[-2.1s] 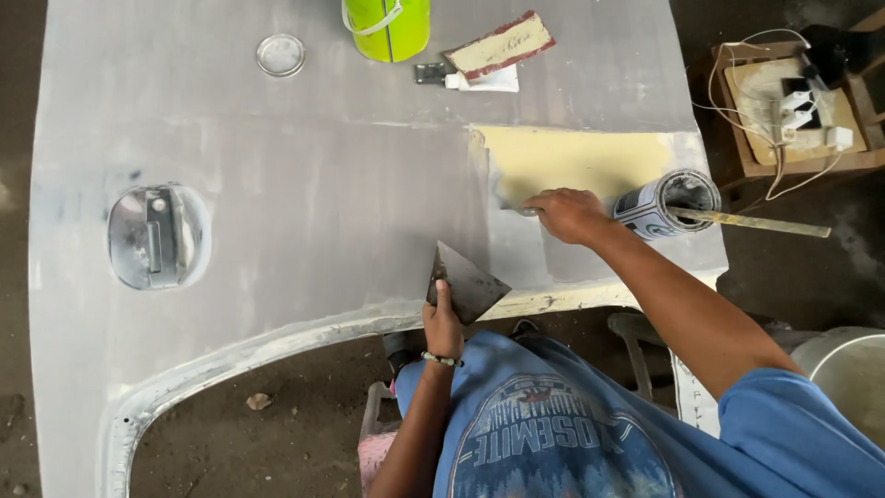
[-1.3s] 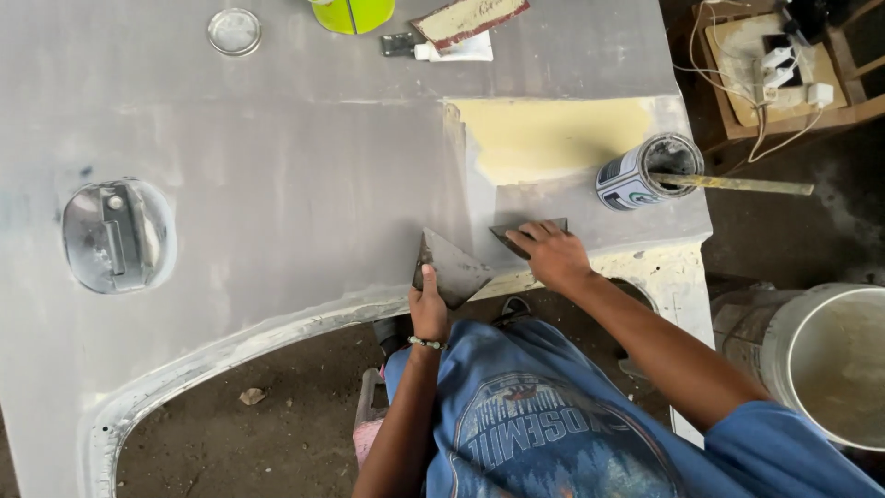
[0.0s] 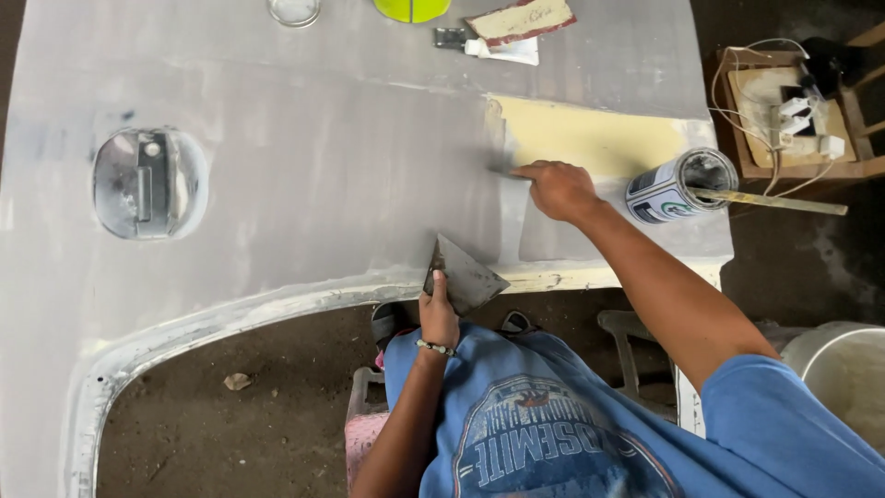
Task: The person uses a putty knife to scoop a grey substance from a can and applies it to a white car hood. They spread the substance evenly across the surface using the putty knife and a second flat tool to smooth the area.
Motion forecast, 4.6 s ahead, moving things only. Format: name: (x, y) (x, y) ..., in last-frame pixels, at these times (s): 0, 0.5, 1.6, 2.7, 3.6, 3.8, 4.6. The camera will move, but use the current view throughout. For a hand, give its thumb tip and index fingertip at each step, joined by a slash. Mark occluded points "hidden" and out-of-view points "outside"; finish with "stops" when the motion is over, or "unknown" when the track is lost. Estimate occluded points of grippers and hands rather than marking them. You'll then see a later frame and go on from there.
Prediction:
flat metal putty scraper: (463, 277) (457, 267) (456, 257) (428, 259) (419, 264) (420, 263) (482, 239)
flat metal putty scraper: (517, 172) (507, 169) (524, 263) (489, 162) (492, 273) (512, 255) (545, 283)
left hand: (435, 273)/(447, 290) (429, 263)/(442, 287) (446, 259)/(419, 241) (414, 263)/(395, 247) (403, 267)/(385, 251) (405, 269)/(386, 255) (466, 241)/(445, 221)
right hand: (540, 186)/(515, 173) (533, 182)/(502, 168) (532, 284)/(508, 257) (517, 173)/(487, 163) (514, 279)/(481, 269) (518, 267)/(500, 251) (552, 296)/(534, 275)

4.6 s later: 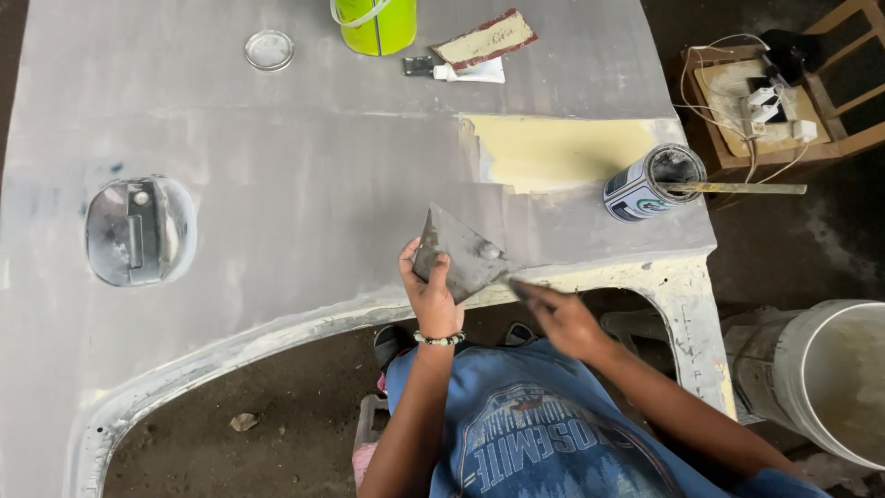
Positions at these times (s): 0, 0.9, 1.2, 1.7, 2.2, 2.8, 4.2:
flat metal putty scraper: (458, 256) (448, 278) (448, 277) (461, 288) (463, 281) (457, 284) (372, 268)
flat metal putty scraper: (527, 292) (510, 239) (531, 252) (526, 177) (544, 257) (523, 173) (497, 221)
left hand: (442, 259)/(420, 243) (430, 281)/(410, 267) (433, 280)/(414, 265) (443, 290)/(425, 275) (444, 286)/(426, 271) (439, 287)/(420, 272) (356, 266)/(342, 249)
right hand: (534, 304)/(516, 285) (535, 252)/(500, 234) (549, 258)/(519, 248) (555, 182)/(528, 175) (563, 275)/(532, 250) (544, 183)/(522, 169) (493, 226)/(488, 211)

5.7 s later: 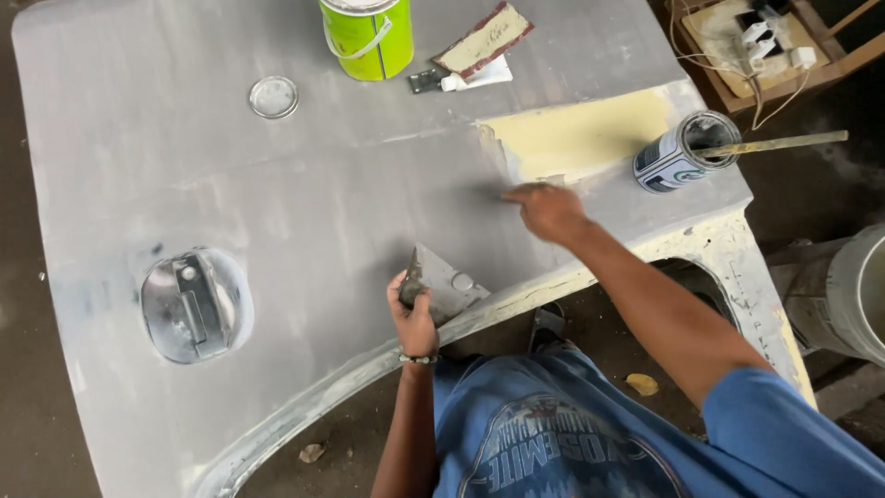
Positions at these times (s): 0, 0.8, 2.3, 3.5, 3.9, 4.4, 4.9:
flat metal putty scraper: (441, 285) (449, 280) (549, 240) (518, 280) (522, 273) (515, 270) (515, 280)
flat metal putty scraper: (514, 195) (524, 262) (591, 268) (553, 185) (552, 188) (587, 264) (567, 186)
left hand: (424, 291)/(408, 273) (432, 286)/(414, 268) (545, 260)/(523, 242) (511, 293)/(492, 279) (514, 287)/(496, 271) (510, 285)/(489, 271) (510, 294)/(490, 280)
right hand: (532, 206)/(504, 197) (540, 275)/(511, 266) (598, 261)/(589, 254) (573, 187)/(556, 179) (579, 194)/(550, 190) (608, 280)/(576, 263) (597, 194)/(570, 188)

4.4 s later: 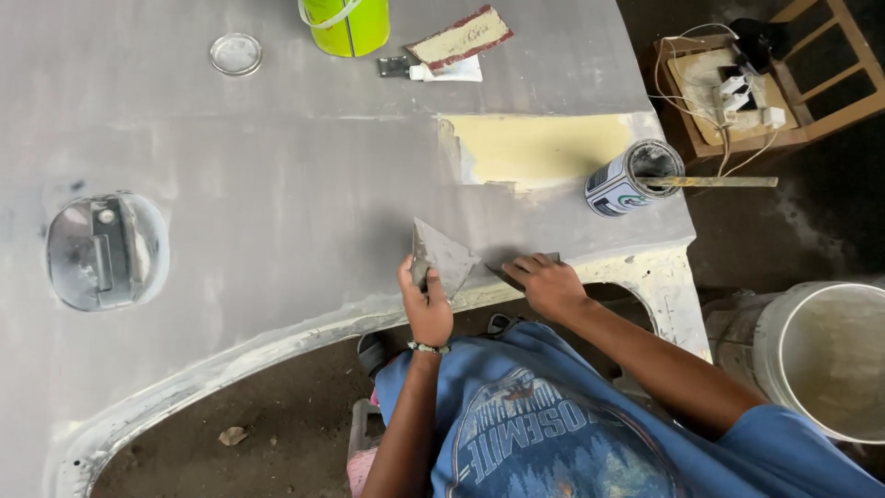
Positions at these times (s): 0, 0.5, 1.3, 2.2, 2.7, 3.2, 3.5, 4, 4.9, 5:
flat metal putty scraper: (441, 259) (439, 269) (448, 260) (402, 281) (397, 273) (388, 277) (365, 293) (360, 278) (350, 264) (355, 267)
flat metal putty scraper: (519, 268) (510, 189) (526, 268) (461, 183) (457, 220) (470, 296) (454, 246) (419, 180) (432, 296) (443, 279)
left hand: (433, 273)/(416, 256) (430, 282)/(415, 265) (437, 273)/(421, 256) (392, 296)/(377, 281) (386, 287)/(372, 271) (375, 290)/(361, 273) (350, 305)/(336, 289) (345, 292)/(331, 278) (334, 275)/(321, 259) (336, 275)/(325, 260)
right hand: (536, 287)/(508, 266) (536, 200)/(514, 191) (547, 275)/(521, 260) (483, 187)/(461, 184) (479, 226)/(456, 217) (490, 298)/(467, 285) (471, 256)/(449, 245) (441, 185)/(423, 180) (456, 302)/(432, 290) (458, 291)/(443, 275)

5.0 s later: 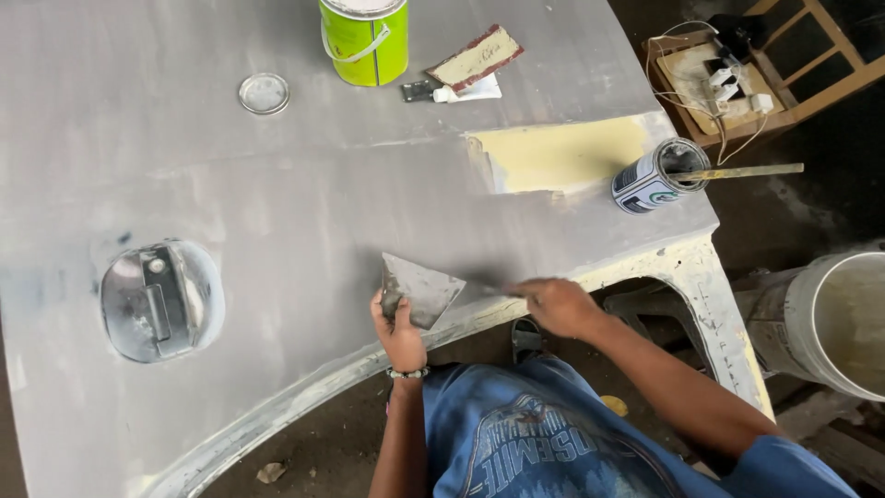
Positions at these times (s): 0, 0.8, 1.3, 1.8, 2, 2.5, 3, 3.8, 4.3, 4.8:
flat metal putty scraper: (419, 289) (508, 269) (490, 278) (486, 281) (485, 283) (503, 273) (439, 313) (398, 257) (517, 234) (450, 259)
flat metal putty scraper: (509, 290) (568, 279) (535, 188) (556, 259) (564, 294) (563, 325) (500, 198) (495, 298) (519, 244) (476, 141)
left hand: (402, 299)/(388, 286) (488, 267)/(471, 258) (470, 279)/(456, 274) (464, 284)/(449, 278) (466, 285)/(452, 280) (485, 275)/(467, 268) (417, 316)/(404, 312) (385, 265)/(371, 256) (518, 242)/(517, 218) (438, 260)/(436, 252)
right hand: (527, 300)/(507, 287) (575, 292)/(562, 268) (562, 196)/(530, 181) (577, 272)/(542, 255) (585, 308)/(561, 289) (576, 328)/(560, 317) (514, 205)/(488, 195) (502, 287)/(493, 284) (528, 244)/(516, 239) (485, 144)/(474, 139)

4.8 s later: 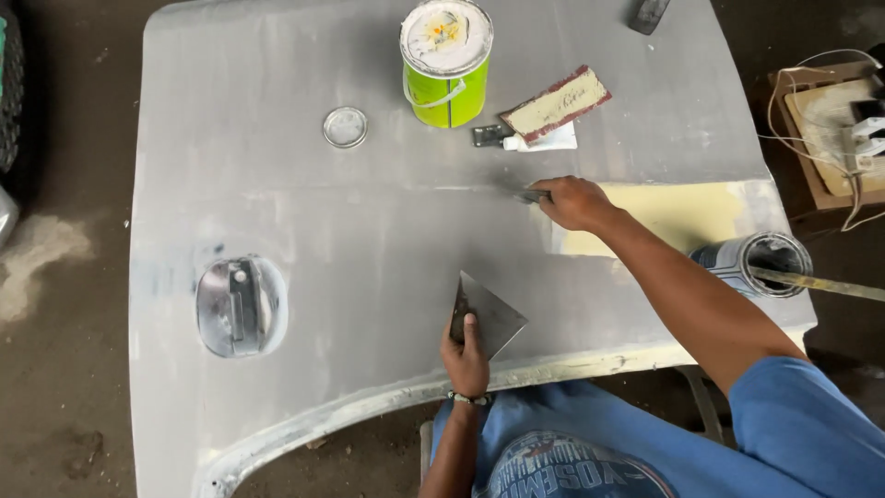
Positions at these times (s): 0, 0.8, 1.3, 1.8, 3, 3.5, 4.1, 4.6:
flat metal putty scraper: (484, 315) (428, 282) (423, 274) (424, 278) (429, 334) (428, 362) (412, 361) (422, 301)
flat metal putty scraper: (534, 195) (502, 208) (508, 251) (490, 186) (492, 270) (498, 357) (486, 289) (458, 194)
left hand: (471, 316)/(472, 304) (405, 279)/(415, 271) (404, 271)/(412, 267) (402, 277)/(410, 268) (407, 333)/(416, 320) (406, 359)/(415, 348) (390, 361)/(397, 351) (411, 305)/(405, 290)
right hand: (542, 201)/(532, 190) (516, 217)/(499, 202) (516, 263)/(499, 246) (504, 191)/(484, 185) (511, 279)/(489, 264) (501, 376)/(478, 348) (498, 302)/(483, 283) (481, 204)/(459, 194)

